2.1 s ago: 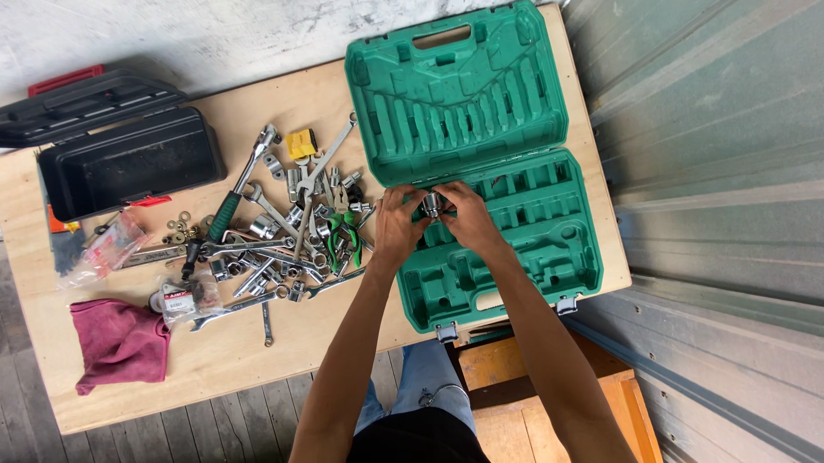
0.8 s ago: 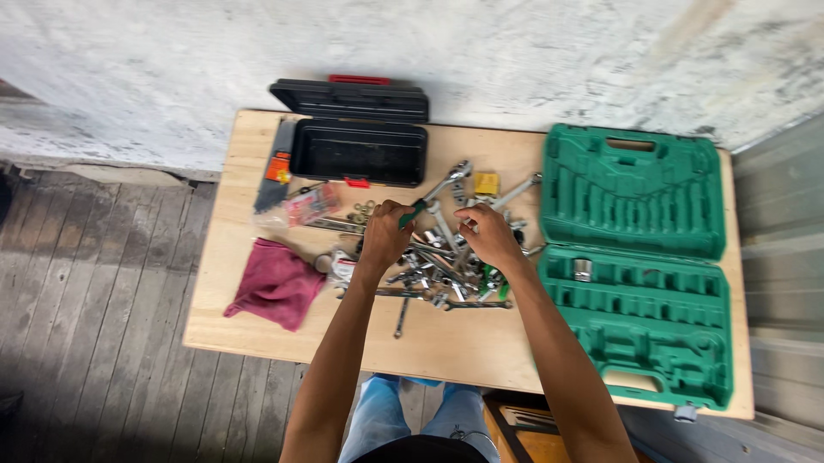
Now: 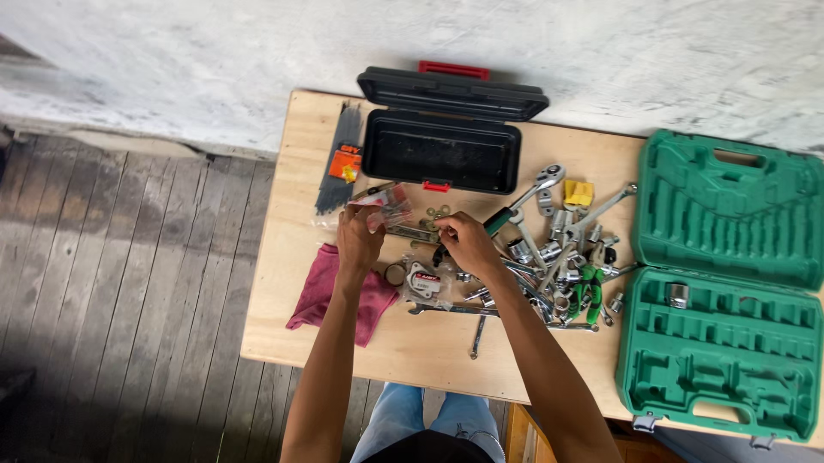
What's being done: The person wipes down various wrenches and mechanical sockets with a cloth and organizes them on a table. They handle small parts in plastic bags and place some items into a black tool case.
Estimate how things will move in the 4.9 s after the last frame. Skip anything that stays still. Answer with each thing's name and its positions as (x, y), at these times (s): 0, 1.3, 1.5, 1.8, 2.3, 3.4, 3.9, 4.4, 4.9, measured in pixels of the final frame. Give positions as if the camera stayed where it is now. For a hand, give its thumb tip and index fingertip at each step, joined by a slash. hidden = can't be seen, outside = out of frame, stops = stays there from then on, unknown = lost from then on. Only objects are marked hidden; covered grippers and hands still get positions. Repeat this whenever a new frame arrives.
clear plastic parts bag with red print: (380, 207) (397, 236) (392, 240) (400, 218) (452, 220) (543, 244) (532, 237) (439, 197) (409, 154)
left hand: (382, 227)/(376, 208) (384, 255)/(387, 244) (370, 234)/(380, 233) (368, 199)/(369, 197) (420, 187)/(424, 183) (534, 244)/(537, 216) (503, 233)/(514, 212) (419, 204)/(399, 178) (376, 170)/(372, 157)
right hand: (441, 233)/(437, 225) (419, 238)/(415, 209) (411, 235)/(414, 223) (435, 226)/(430, 216) (490, 239)/(482, 221) (568, 251)/(569, 235) (559, 235)/(558, 228) (462, 200)/(464, 197) (421, 138)/(423, 129)

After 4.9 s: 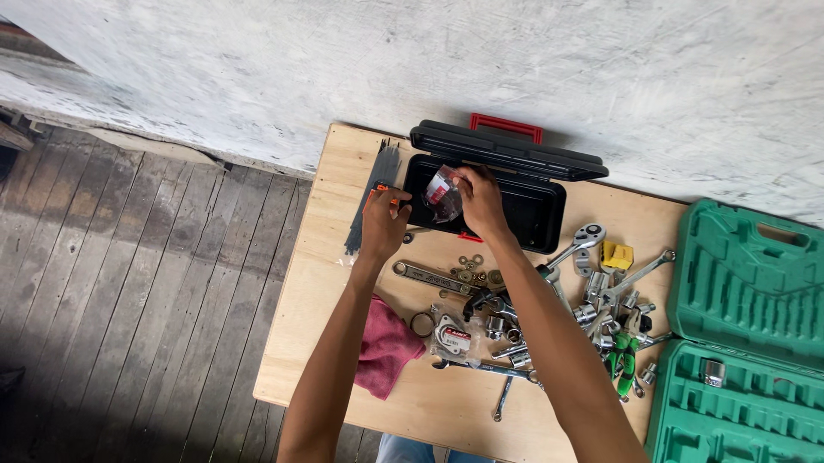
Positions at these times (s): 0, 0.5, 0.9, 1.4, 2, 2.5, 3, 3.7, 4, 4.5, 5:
clear plastic parts bag with red print: (443, 194) (448, 189) (452, 198) (468, 203) (446, 195) (439, 180) (434, 193) (434, 197) (435, 197) (441, 192) (441, 199)
left hand: (408, 209)/(406, 195) (417, 204)/(410, 191) (436, 198)/(430, 185) (447, 233)/(441, 206) (427, 216)/(433, 191) (423, 196)/(427, 194) (413, 195)/(415, 189) (418, 198)/(413, 181) (419, 199)/(416, 182) (420, 200)/(416, 189) (422, 206)/(422, 191)
right hand: (456, 178)/(458, 170) (465, 169)/(472, 167) (473, 186)/(464, 189) (478, 200)/(473, 192) (453, 204)/(456, 187) (440, 203)/(463, 181) (435, 220)/(438, 183) (438, 219)/(437, 183) (449, 215)/(438, 181) (449, 210)/(447, 192) (471, 223)/(465, 214)

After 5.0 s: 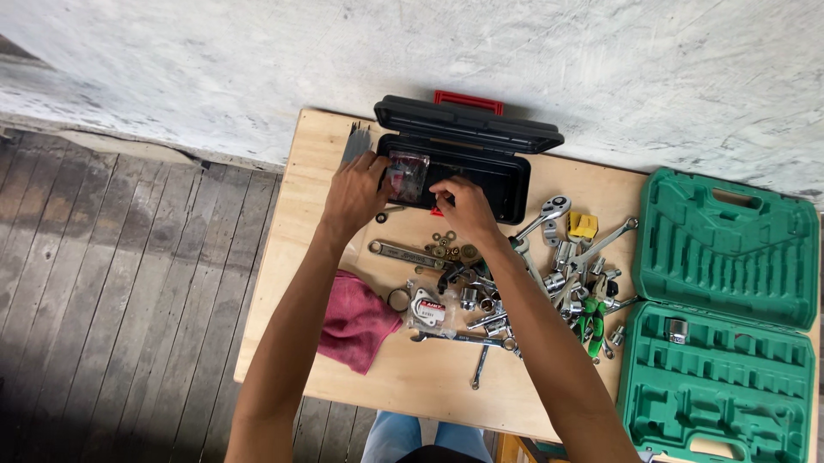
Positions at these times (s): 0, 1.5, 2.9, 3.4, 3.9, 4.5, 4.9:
black elbow-shaped spark plug cap: (449, 277) (456, 265) (424, 212) hidden hidden (624, 286) (599, 290)
pink cloth: (353, 322) (353, 322) (494, 289) (676, 326) (620, 312) (672, 368) (629, 352)
left hand: (388, 182)/(386, 167) (463, 271)/(459, 255) (427, 237)/(429, 206) (598, 285)/(622, 268) (560, 274)/(575, 243) (589, 305)/(598, 280) (584, 320)/(597, 304)
right hand: (437, 197)/(431, 189) (512, 250)/(508, 240) (528, 265)/(527, 245) (615, 294)/(636, 266) (591, 284)/(595, 264) (650, 315)/(623, 277) (586, 290)/(568, 289)

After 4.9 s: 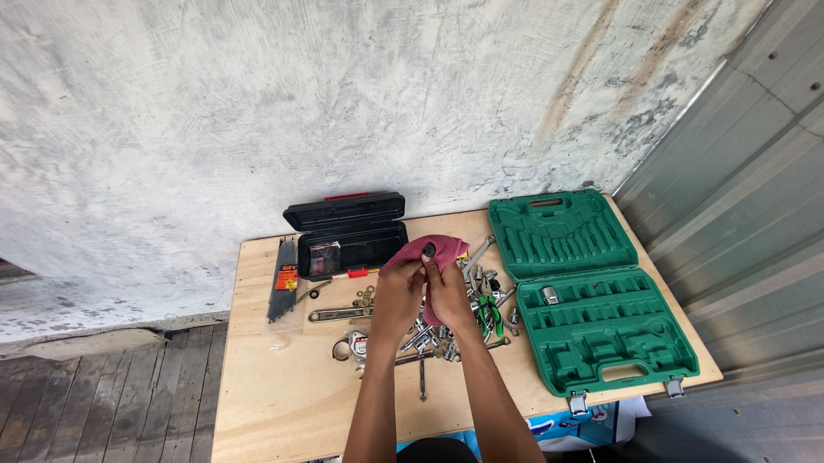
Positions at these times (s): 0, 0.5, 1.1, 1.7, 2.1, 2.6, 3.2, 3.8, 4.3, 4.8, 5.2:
black elbow-shaped spark plug cap: (429, 251) (425, 252) (419, 253) (404, 249) (407, 264) (422, 275) (405, 253) (420, 277) (413, 268) (410, 265) (422, 260)
pink cloth: (431, 261) (426, 261) (440, 267) (447, 265) (424, 266) (441, 292) (448, 263) (439, 293) (430, 271) (431, 271) (440, 267)
left hand: (421, 267)/(427, 257) (406, 257)/(407, 246) (408, 267)/(406, 248) (394, 259)/(395, 249) (411, 266)/(411, 255) (432, 278)/(431, 262) (392, 257)/(394, 248) (430, 283)/(431, 262) (406, 269)/(397, 249) (396, 257)/(406, 264) (412, 274)/(410, 252)
right hand: (427, 257)/(425, 266) (429, 270)/(427, 252) (437, 250)/(430, 252) (467, 246)/(457, 243) (421, 260)/(416, 250) (444, 252)/(436, 264) (479, 243)/(460, 239) (442, 256)/(430, 263) (429, 264)/(424, 255) (431, 263)/(426, 247) (439, 256)/(433, 249)

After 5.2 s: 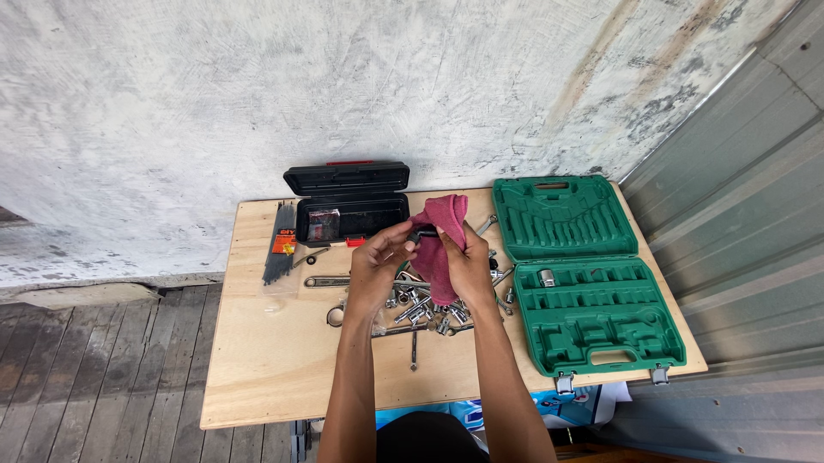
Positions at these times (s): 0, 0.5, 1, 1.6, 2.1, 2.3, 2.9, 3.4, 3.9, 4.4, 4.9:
black elbow-shaped spark plug cap: (422, 233) (393, 228) (403, 250) (401, 242) (418, 258) (410, 249) (365, 261) (276, 294) (224, 329) (293, 267) (398, 244)
pink cloth: (440, 240) (434, 246) (432, 249) (442, 239) (438, 250) (435, 252) (379, 257) (313, 298) (277, 327) (284, 344) (284, 344)
left hand: (411, 246)/(411, 225) (389, 227)/(395, 216) (425, 247)/(414, 233) (415, 243)/(412, 235) (409, 248)/(420, 252) (404, 240)/(412, 242) (357, 254)/(354, 241) (268, 291)/(263, 287) (209, 340)/(207, 337) (280, 287)/(273, 275) (384, 260)/(380, 245)
right hand: (440, 230)/(434, 222) (433, 234)/(428, 235) (431, 237)/(430, 232) (440, 232)/(432, 237) (438, 237)/(429, 239) (448, 232)/(436, 233) (377, 260)/(370, 262) (295, 293)/(304, 305) (269, 347)/(267, 329) (313, 271)/(304, 253) (412, 249)/(408, 237)

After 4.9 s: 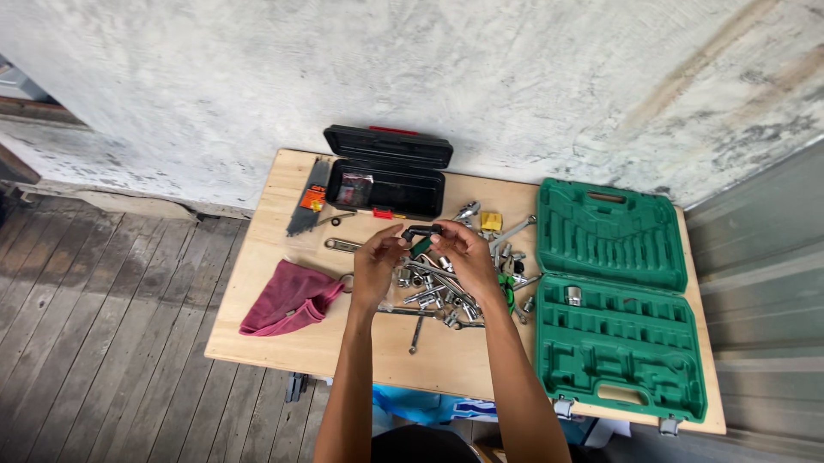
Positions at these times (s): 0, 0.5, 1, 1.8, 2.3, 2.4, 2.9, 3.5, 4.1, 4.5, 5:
black elbow-shaped spark plug cap: (421, 230) (419, 219) (387, 193) (382, 188) (379, 185) (379, 185) hidden hidden hidden hidden hidden
pink cloth: (291, 300) (291, 300) (291, 300) (291, 300) (291, 300) (291, 300) (291, 300) (291, 300) (282, 306) (285, 318) (397, 245)
small yellow box: (491, 221) (491, 221) (491, 221) (491, 221) (491, 221) (491, 222) (462, 210) (299, 247) (230, 277) (249, 251) (339, 191)
left hand: (403, 244)/(402, 227) (408, 228)/(404, 215) (371, 199)/(373, 188) (410, 188)/(412, 182) (479, 236)/(483, 215) (478, 240)/(482, 220) (468, 225)/(458, 200) (307, 258)/(299, 241) (244, 287)/(232, 271) (264, 263)/(253, 243) (351, 207)/(344, 177)
right hand: (434, 239)/(433, 225) (429, 227)/(431, 213) (395, 201)/(399, 191) (427, 200)/(426, 192) (501, 240)/(501, 224) (499, 243)/(495, 227) (471, 215)/(466, 209) (334, 259)/(332, 256) (291, 296)/(302, 288) (300, 311)/(309, 313) (408, 238)/(410, 234)

